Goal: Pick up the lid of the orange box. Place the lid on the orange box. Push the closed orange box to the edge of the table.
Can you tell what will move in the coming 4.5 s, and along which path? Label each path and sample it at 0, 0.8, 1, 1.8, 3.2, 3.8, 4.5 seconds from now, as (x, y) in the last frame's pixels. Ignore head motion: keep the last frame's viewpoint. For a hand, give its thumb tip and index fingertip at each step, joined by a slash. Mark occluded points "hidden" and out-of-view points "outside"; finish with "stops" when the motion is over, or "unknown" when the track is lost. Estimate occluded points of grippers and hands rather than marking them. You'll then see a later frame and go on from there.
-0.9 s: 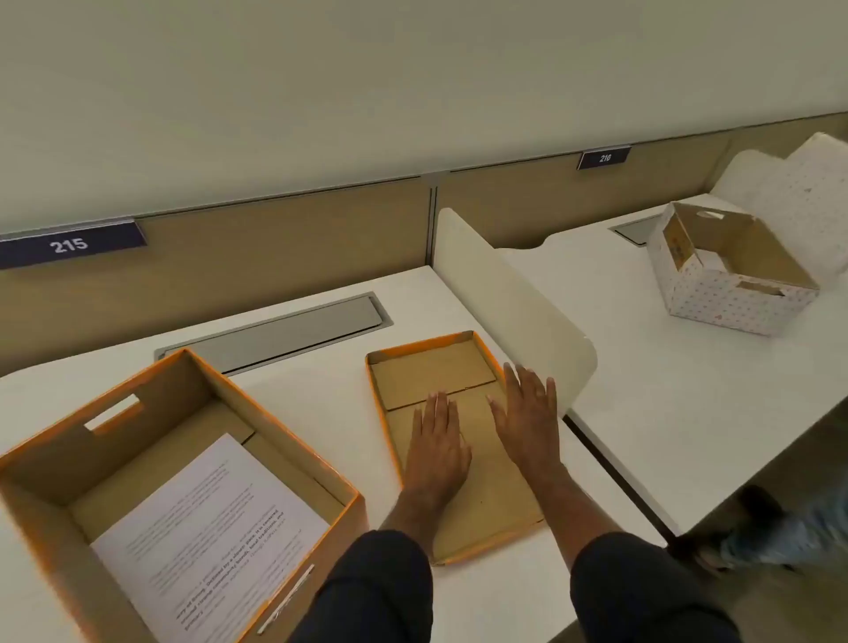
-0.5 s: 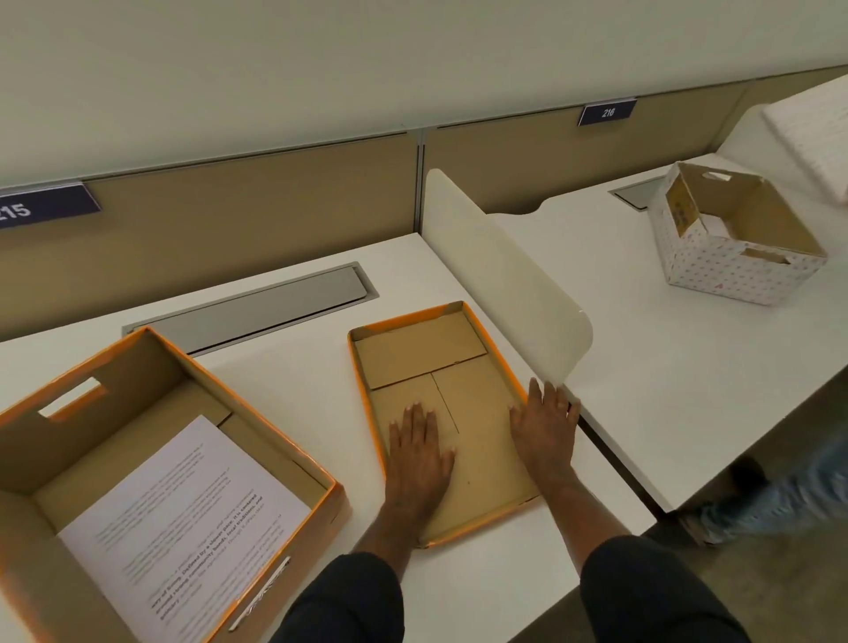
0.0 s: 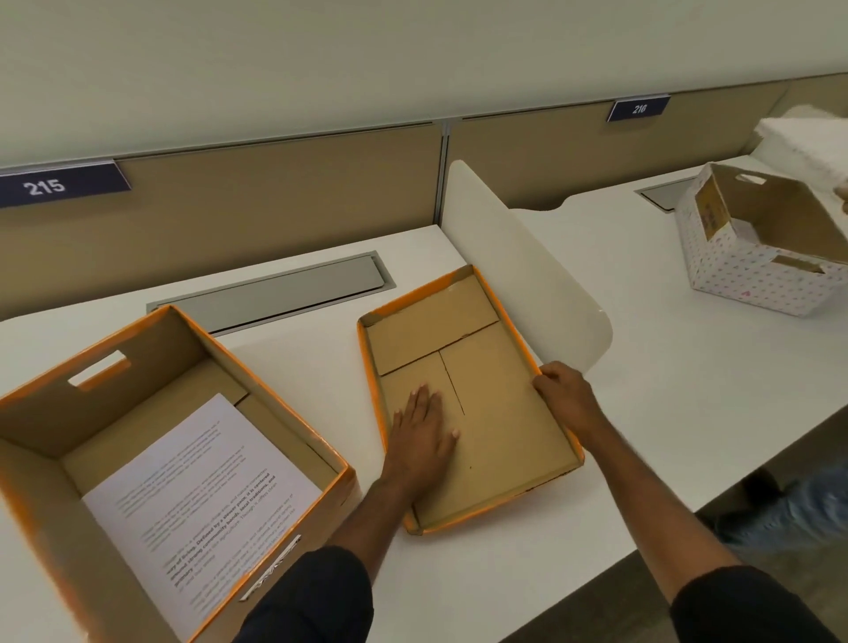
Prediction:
orange box lid: (464, 395) (342, 354) (303, 353) (137, 445) (146, 469) (152, 477) (140, 475)
orange cardboard box: (172, 477) (172, 477) (172, 477) (172, 477) (172, 477) (172, 477) (200, 500)
left hand: (453, 425)/(433, 389) (364, 336)/(363, 333) (302, 364)/(292, 348) outside (224, 625)/(178, 549) (217, 616)/(164, 555) (66, 606)/(11, 568)
right hand: (535, 379)/(530, 381) (363, 341)/(348, 324) (343, 350)/(345, 317) (212, 390)/(229, 356) (305, 524)/(260, 455) (314, 526)/(280, 454) (248, 426)/(252, 375)

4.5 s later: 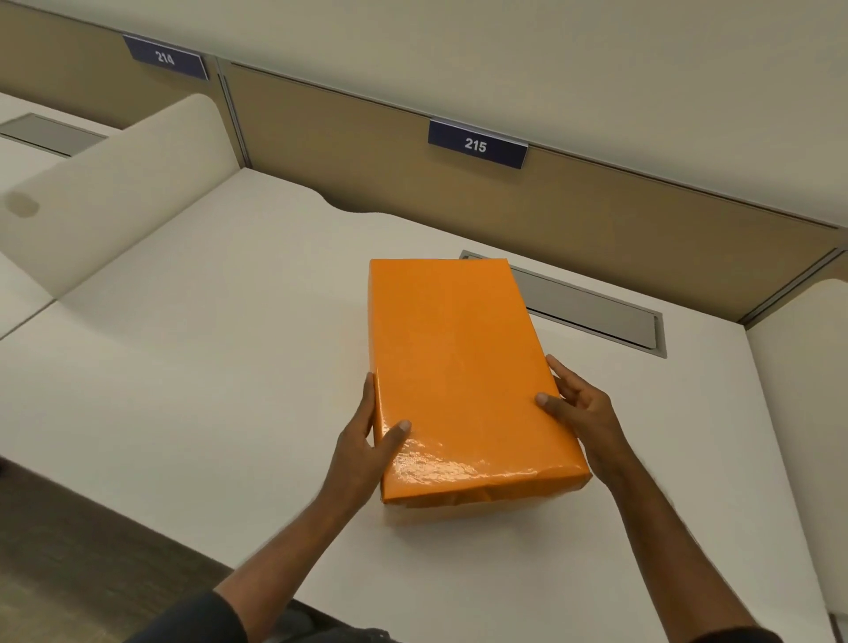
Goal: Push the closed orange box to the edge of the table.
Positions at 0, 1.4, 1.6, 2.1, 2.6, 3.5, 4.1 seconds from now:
orange box lid: (461, 371) (204, 201) (205, 204) (195, 202) (200, 191) (187, 159) (188, 156)
orange cardboard box: (464, 414) (186, 228) (187, 230) (177, 222) (180, 210) (167, 182) (168, 181)
left hand: (412, 419)/(374, 370) (149, 230)/(134, 206) (153, 236)/(138, 213) (209, 233)/(183, 205) (196, 220)/(189, 196) (165, 181)/(172, 161) (166, 177)/(173, 157)
right hand: (541, 392)/(550, 356) (261, 210)/(280, 193) (259, 214)/(280, 198) (206, 242)/(207, 213) (196, 226)/(203, 202) (161, 186)/(179, 169) (156, 183)/(177, 165)

